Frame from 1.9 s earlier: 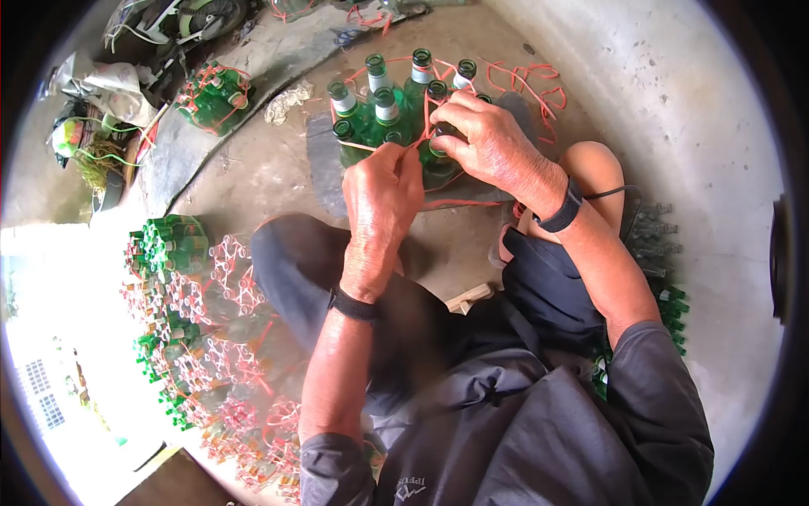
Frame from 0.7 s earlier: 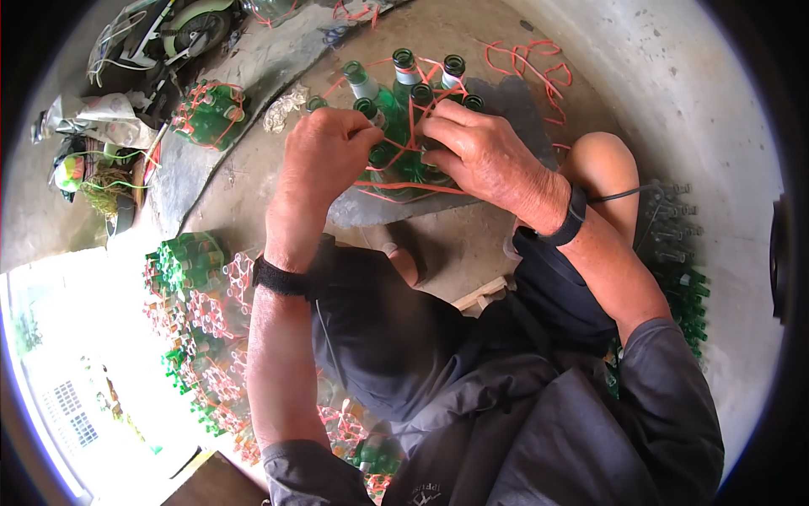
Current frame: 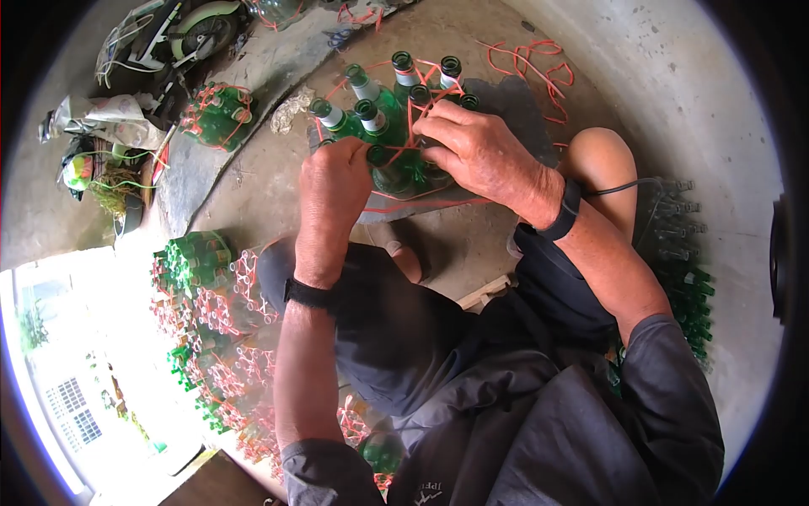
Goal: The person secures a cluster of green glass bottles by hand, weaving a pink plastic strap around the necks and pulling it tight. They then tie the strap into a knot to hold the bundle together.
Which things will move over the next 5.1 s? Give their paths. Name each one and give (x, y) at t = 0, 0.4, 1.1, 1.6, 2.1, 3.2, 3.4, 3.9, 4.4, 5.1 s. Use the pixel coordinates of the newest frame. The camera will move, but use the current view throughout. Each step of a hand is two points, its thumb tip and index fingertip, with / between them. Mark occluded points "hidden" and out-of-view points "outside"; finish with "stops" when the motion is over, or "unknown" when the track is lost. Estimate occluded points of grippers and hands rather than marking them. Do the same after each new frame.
pink plastic strap: (389, 148) (389, 153) (405, 149) (412, 156) (415, 164) (401, 172) (400, 173) (392, 175) (399, 170) (404, 162)
left hand: (363, 146)/(365, 142) (359, 153)/(359, 152) (384, 164)/(387, 166) (413, 164)/(419, 172) (412, 181)/(404, 166) (406, 171)/(423, 199) (404, 173)/(423, 201) (401, 178)/(421, 204) (412, 175)/(428, 201) (404, 173)/(422, 187)
right hand: (431, 155)/(419, 132) (431, 157)/(418, 131) (440, 130)/(430, 115) (455, 105)/(437, 87) (452, 114)/(440, 98) (427, 155)/(415, 161) (432, 156)/(422, 165) (421, 160)/(417, 158) (417, 152)/(410, 152) (408, 115)/(407, 112)

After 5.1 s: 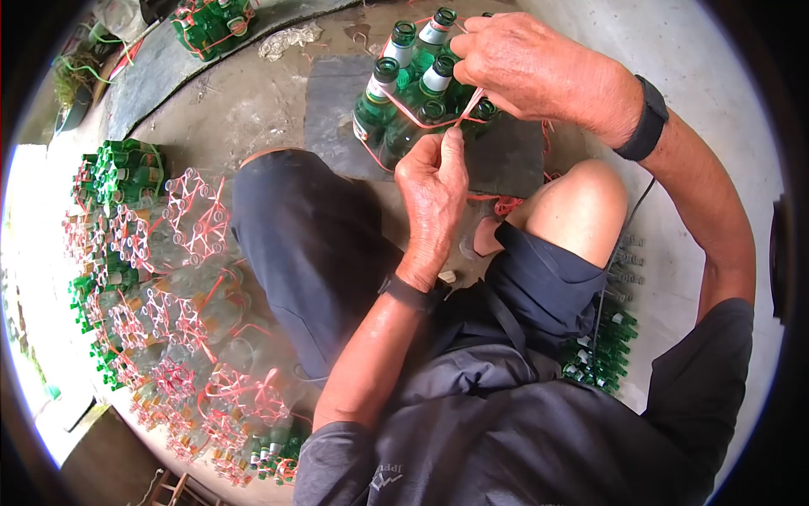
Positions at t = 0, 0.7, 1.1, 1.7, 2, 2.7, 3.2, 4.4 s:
right hand: (493, 80)/(496, 77) (481, 77)/(491, 64) (477, 66)/(480, 51) (464, 52)/(455, 42) (449, 42)/(441, 43) (438, 47)/(422, 44) (441, 57)/(444, 56) (437, 58)/(440, 61)

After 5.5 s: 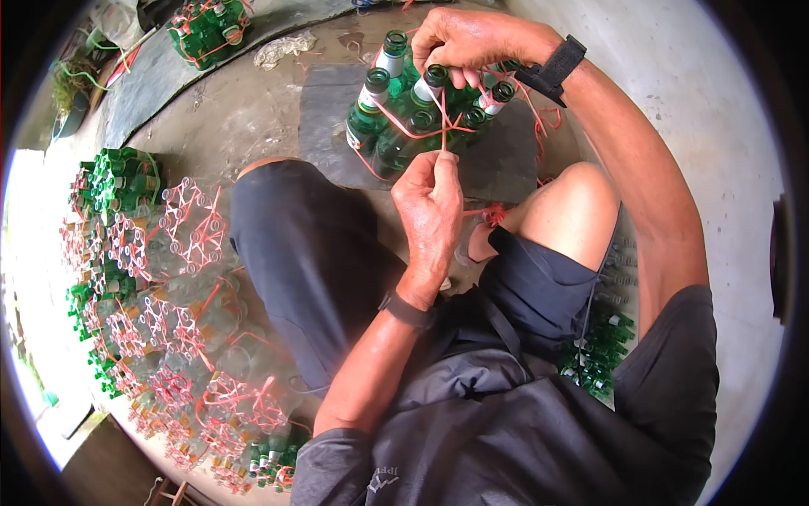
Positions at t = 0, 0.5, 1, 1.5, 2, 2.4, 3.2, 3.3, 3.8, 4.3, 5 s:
pink plastic strap: (445, 130) (433, 133) (430, 135) (431, 137) (432, 139) (442, 127) (431, 116) (430, 117) (425, 120) (428, 122) (460, 134)
left hand: (448, 151)/(460, 160) (436, 147)/(443, 153) (427, 149)/(436, 157) (430, 153)/(436, 157) (434, 160)/(431, 160) (432, 143)/(428, 141) (409, 93)/(403, 94) (408, 95)/(402, 95) (394, 104)/(389, 108) (398, 117)/(394, 120) (455, 140)/(456, 139)
right hand: (424, 69)/(424, 77) (484, 107)/(481, 101) (477, 154)/(478, 133) (457, 131)/(464, 115) (460, 127)/(464, 114) (461, 128)/(464, 117) (462, 129)/(469, 116) (462, 129)/(467, 116) (461, 132)/(466, 113) (467, 129)/(469, 110) (500, 118)/(498, 98)

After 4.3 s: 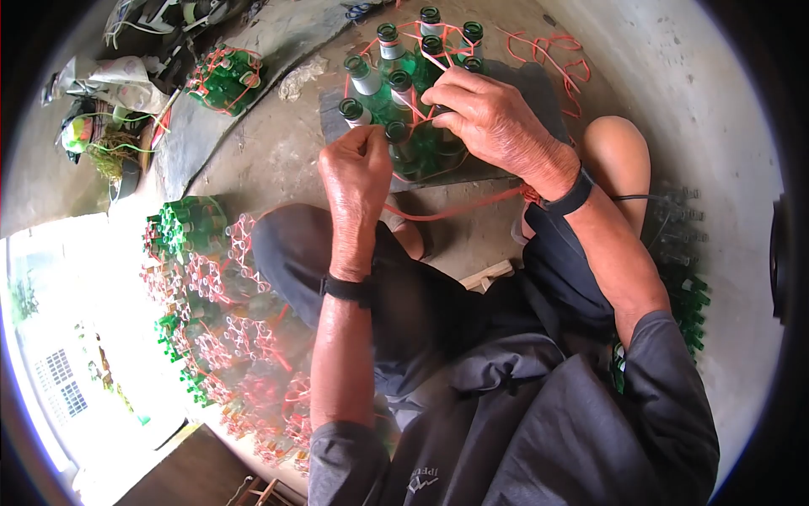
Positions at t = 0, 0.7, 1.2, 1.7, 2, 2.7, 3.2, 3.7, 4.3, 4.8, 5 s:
pink plastic strap: (404, 126) (438, 127) (430, 139) (431, 137) (478, 173) (516, 161) (433, 135) (418, 134) (414, 136) stops
left hand: (377, 131)/(380, 132) (433, 135)/(438, 132) (421, 154)/(421, 153) (426, 150)/(430, 149) (426, 151)/(431, 150) (428, 150)/(429, 147) (430, 151)/(430, 146) (420, 139)/(423, 140) stops
right hand: (441, 121)/(434, 103) (476, 97)/(463, 78) (487, 93)/(473, 73) (498, 231)/(493, 224) (586, 122)/(600, 122) unknown

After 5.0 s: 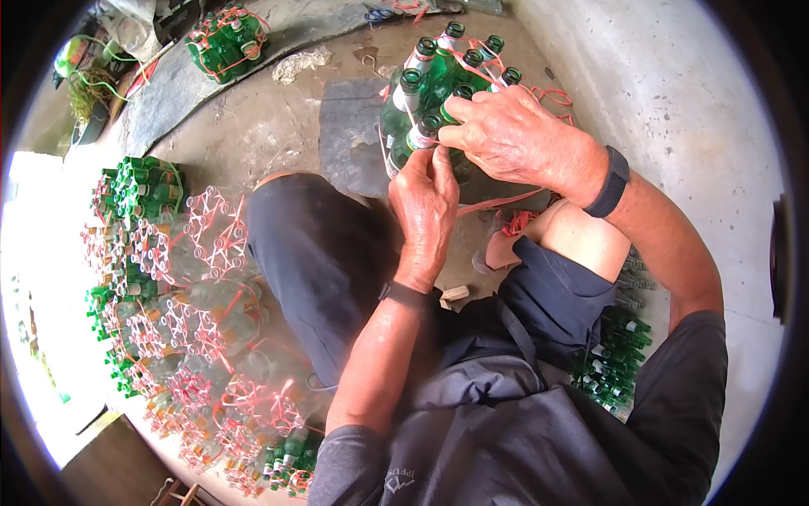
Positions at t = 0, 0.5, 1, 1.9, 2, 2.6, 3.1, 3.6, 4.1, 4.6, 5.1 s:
pink plastic strap: (439, 143) (443, 142) (454, 141) (460, 140) (459, 141) (455, 137) (451, 142) (450, 147) stops
left hand: (442, 151)/(438, 154) (449, 145)/(448, 156) (452, 144)/(450, 158) (457, 145)/(456, 149) (455, 146)/(455, 151) (452, 144)/(456, 152) (449, 153)/(454, 164) (443, 171)/(452, 181) (436, 171)/(445, 185) (429, 168)/(435, 183) (430, 169)/(435, 183)
right hand: (470, 138)/(461, 134) (476, 134)/(467, 132) (481, 114)/(475, 113) (498, 106)/(522, 90) (499, 97)/(525, 78) (469, 72)/(475, 66) (462, 74)/(461, 76) (470, 85)/(462, 93) (467, 139)/(476, 105) (465, 147)/(477, 136) (466, 150)/(470, 138)

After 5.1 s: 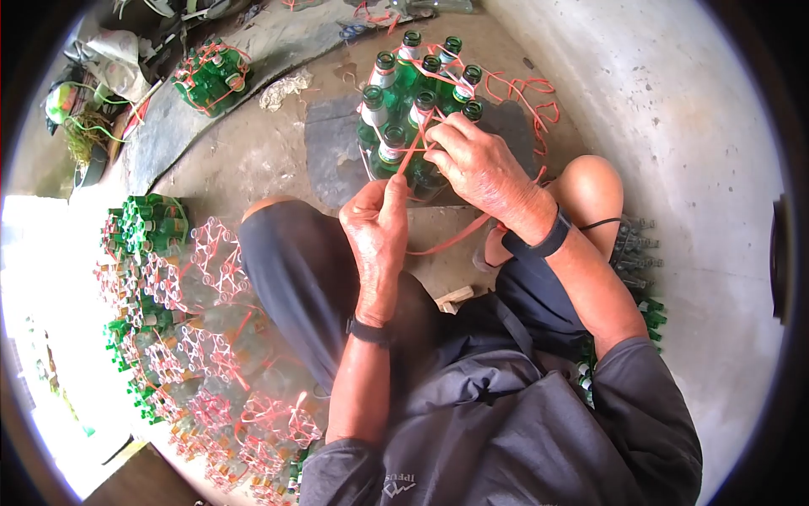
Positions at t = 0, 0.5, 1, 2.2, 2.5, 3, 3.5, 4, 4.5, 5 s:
pink plastic strap: (411, 153) (422, 156) (462, 162) (459, 129) (456, 136) (452, 142) (456, 141) (458, 144) (445, 152) (435, 151)
bundle of green glass bottles: (420, 115) (423, 117) (432, 115) (439, 116) (439, 117) (442, 118) (440, 116) (434, 116) (431, 117) (424, 116)
left hand: (400, 178)/(408, 190) (415, 181)/(422, 192) (463, 183)/(465, 194) (445, 117)/(434, 124) (437, 125)/(420, 136) (427, 138)/(414, 146) (425, 148)/(418, 145) (452, 148)/(450, 151) (438, 163)/(432, 155) (428, 159)/(424, 160)
right hand: (434, 154)/(435, 142) (447, 154)/(447, 140) (489, 150)/(484, 138) (494, 148)/(484, 146) (490, 150)/(489, 148) (492, 152)/(483, 147) (487, 154)/(481, 143) (496, 126)/(491, 122) (500, 116)/(488, 104) (454, 134)/(441, 136)

